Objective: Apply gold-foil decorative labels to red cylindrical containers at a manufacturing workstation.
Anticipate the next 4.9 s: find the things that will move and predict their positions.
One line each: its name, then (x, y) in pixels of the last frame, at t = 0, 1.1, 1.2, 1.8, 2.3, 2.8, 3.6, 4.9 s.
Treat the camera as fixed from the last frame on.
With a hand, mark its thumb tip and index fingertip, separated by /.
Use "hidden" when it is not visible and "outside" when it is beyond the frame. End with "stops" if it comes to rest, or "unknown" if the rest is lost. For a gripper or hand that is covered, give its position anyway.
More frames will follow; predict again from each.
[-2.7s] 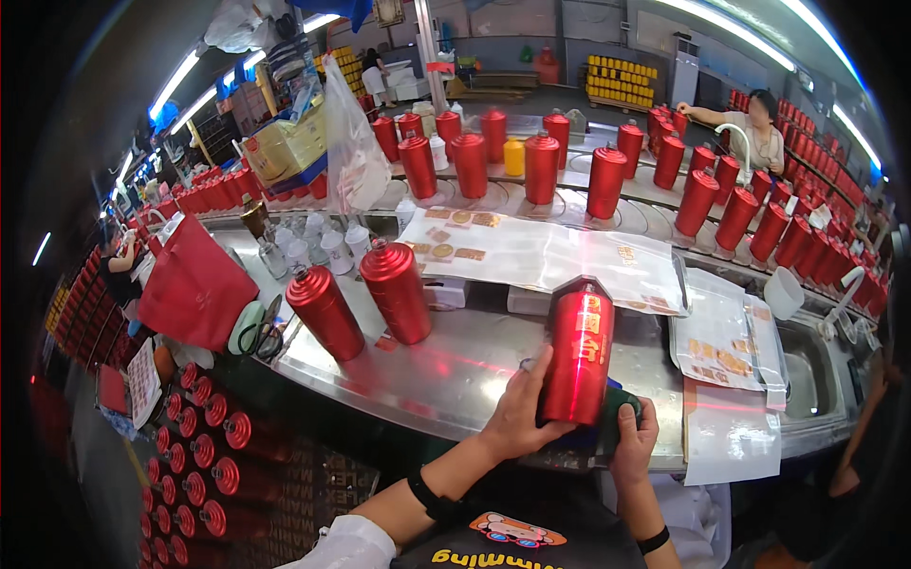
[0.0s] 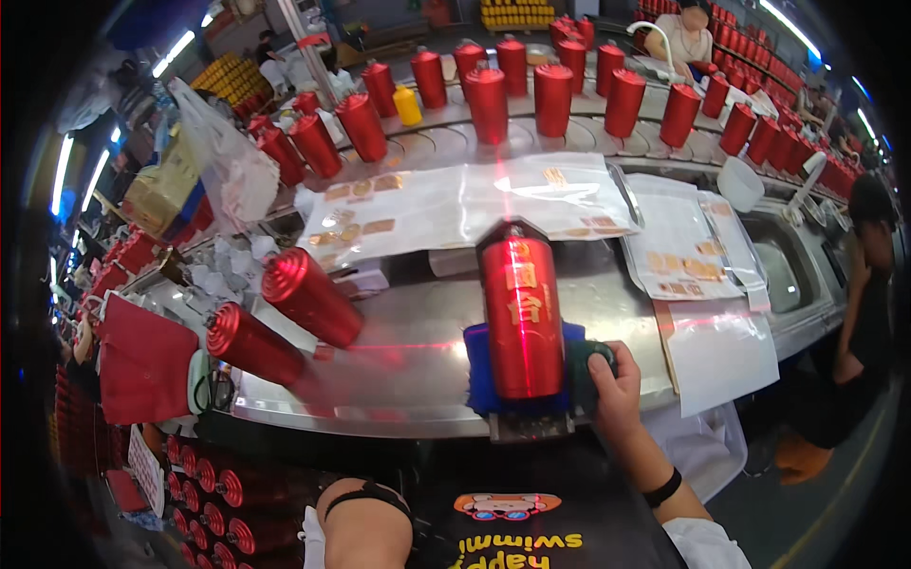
red bottle with gold characters: (521, 316) (522, 338) (522, 332) (527, 326) (528, 323) (525, 318) (517, 319) (526, 324)
dark green squeegee: (587, 370) (567, 322) (570, 322) (604, 300) (548, 317) (564, 342) (674, 236) hidden
right hand: (591, 357)/(590, 351) (567, 303)/(563, 298) (567, 305)/(563, 299) (605, 282)/(603, 273) (545, 331)/(536, 308) (566, 356)/(558, 337) (679, 245)/(669, 221) (638, 201)/(622, 186)

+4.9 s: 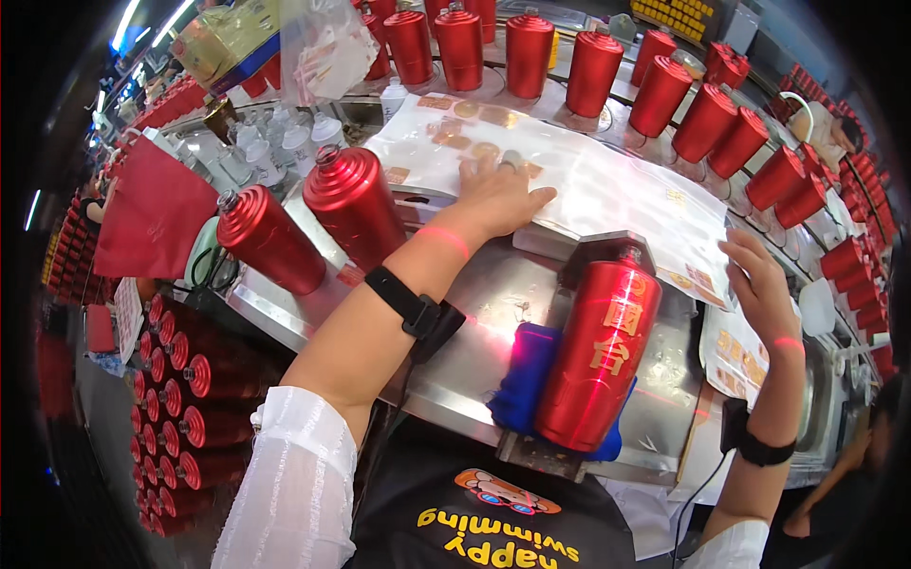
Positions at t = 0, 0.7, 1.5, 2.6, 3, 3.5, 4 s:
dark green squeegee: hidden hidden hidden (575, 103) (645, 179) hidden hidden
gold-foil label strip with round medallion: (485, 152) (494, 149) (530, 151) (539, 152) (589, 144) (594, 172) (602, 177)
left hand: (551, 196)/(527, 172) (512, 173)/(501, 169) (521, 145)/(510, 157) (548, 133)/(554, 140) (596, 150)/(597, 146) (569, 174)/(560, 176) (593, 163)/(594, 135)
right hand: (733, 267)/(725, 244) (564, 180)/(574, 166) (555, 154)/(558, 154) (568, 129)/(563, 120) (600, 136)/(601, 151) (633, 171)/(636, 170) (642, 170)/(643, 162)

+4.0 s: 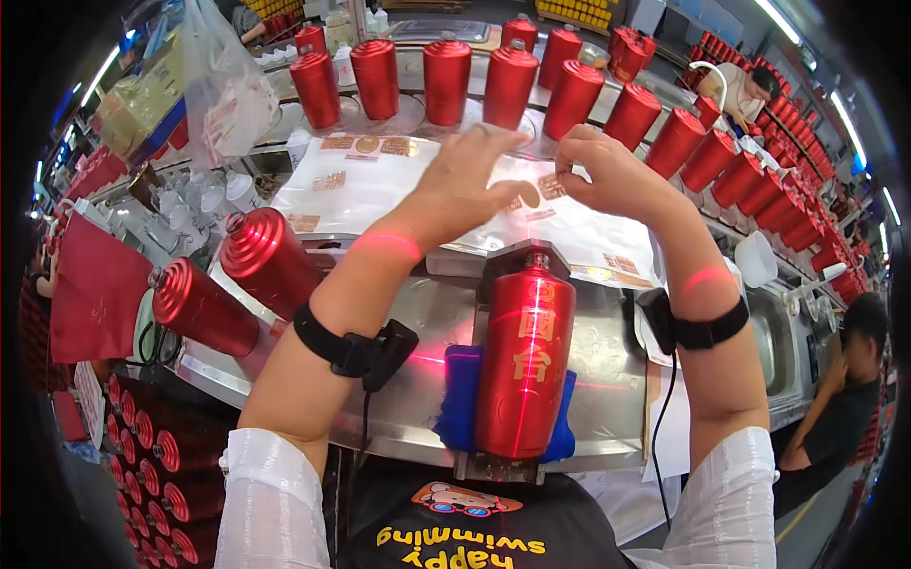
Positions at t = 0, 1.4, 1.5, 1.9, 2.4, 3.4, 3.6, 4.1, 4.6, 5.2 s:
gold-foil label strip with round medallion: (524, 195) (504, 435) (504, 435) (506, 431) (510, 440) (524, 415) (524, 414) (523, 411) stops
left hand: (512, 183)/(511, 152) (484, 420)/(474, 422) (483, 418)/(474, 421) (479, 417)/(472, 420) (484, 421)/(476, 426) (496, 376)/(484, 389) (490, 389)/(475, 396) stops
right hand: (566, 179)/(567, 171) (584, 432)/(589, 430) (583, 431)/(588, 428) (588, 426)/(589, 426) (596, 424)/(587, 427) (598, 406)/(596, 414) stops

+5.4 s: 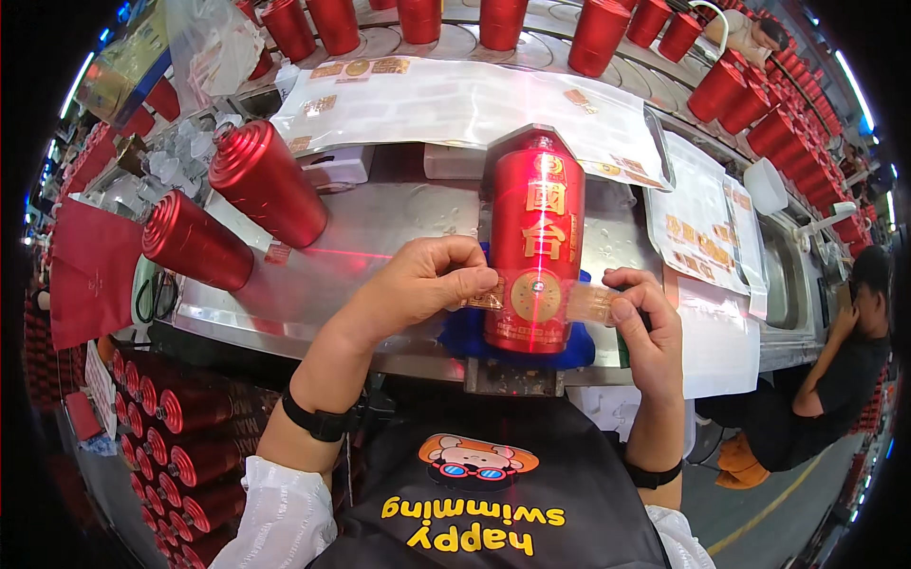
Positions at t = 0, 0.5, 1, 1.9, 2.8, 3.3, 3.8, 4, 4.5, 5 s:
gold-foil label strip with round medallion: (537, 296) (538, 296) (539, 297) (554, 295) (561, 295) (561, 295) (567, 294) (563, 295) (514, 292) (510, 289)
right hand: (615, 305)/(613, 314) (614, 304)/(612, 313) (615, 302)/(613, 309) (618, 300)/(617, 310) (620, 297)/(621, 312) (617, 298)/(616, 312) (620, 298)/(620, 314) (621, 300)/(619, 309) (598, 305)/(600, 312) (593, 299)/(594, 308)

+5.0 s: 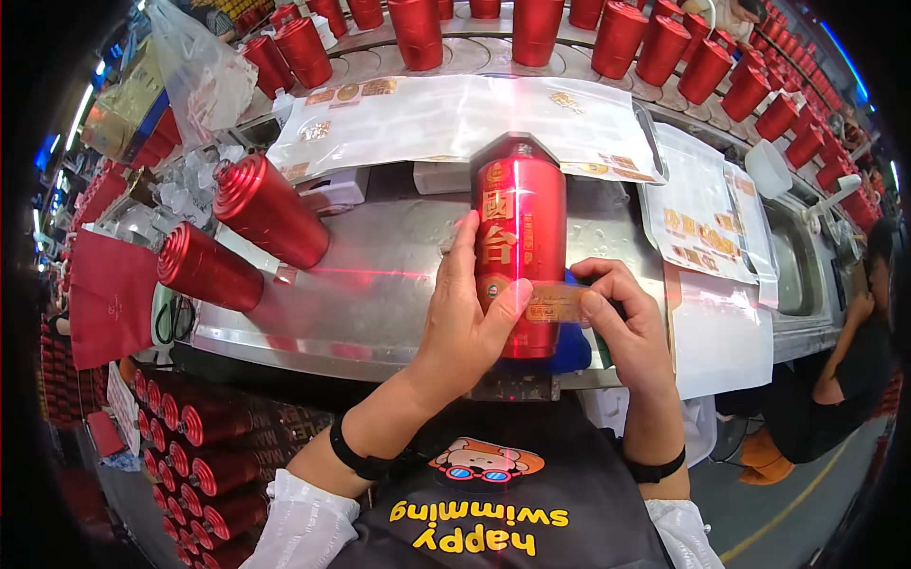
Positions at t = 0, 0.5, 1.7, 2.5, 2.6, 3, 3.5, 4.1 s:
dark green squeegee: (604, 350) (604, 350) (604, 350) (583, 326) (580, 323) (569, 310) (538, 358) (610, 320)
gold-foil label strip with round medallion: (500, 296) (497, 295) (491, 294) (491, 297) (490, 294) (502, 293) (484, 298) (549, 294)
left hand: (522, 287)/(472, 221) (526, 289)/(467, 219) (525, 292)/(460, 218) (526, 295)/(463, 216) (528, 297)/(467, 217) (517, 283)/(468, 212) (507, 362)/(448, 244) (512, 345)/(475, 247)
right hand: (584, 300)/(587, 309) (576, 298)/(577, 308) (565, 300)/(567, 306) (531, 353)/(559, 283) (531, 354)/(556, 289) (565, 291)/(568, 270) (544, 378)/(536, 358) (622, 299)/(618, 288)

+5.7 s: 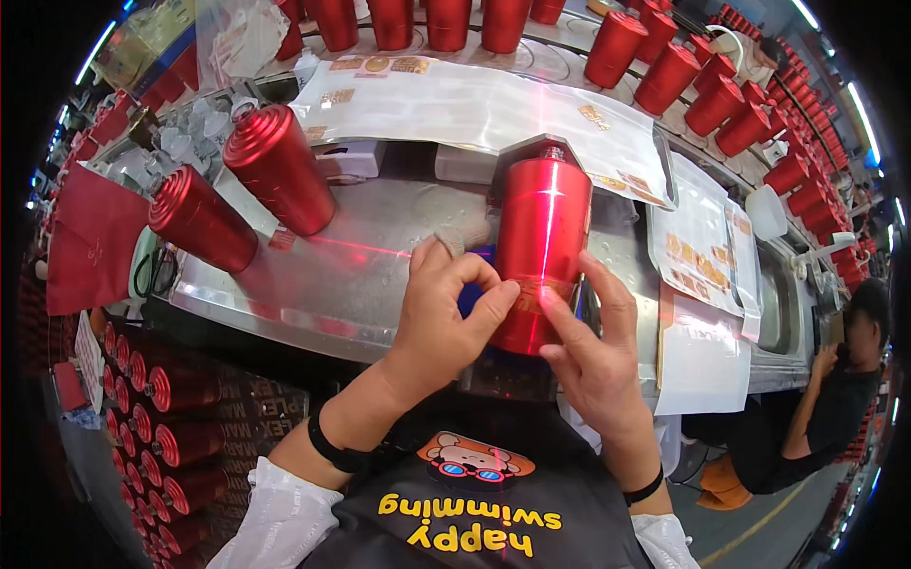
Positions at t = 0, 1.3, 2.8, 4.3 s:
right hand: (540, 347)/(543, 295) (543, 349)/(554, 300) (556, 315)/(589, 253) (567, 280)/(592, 228)

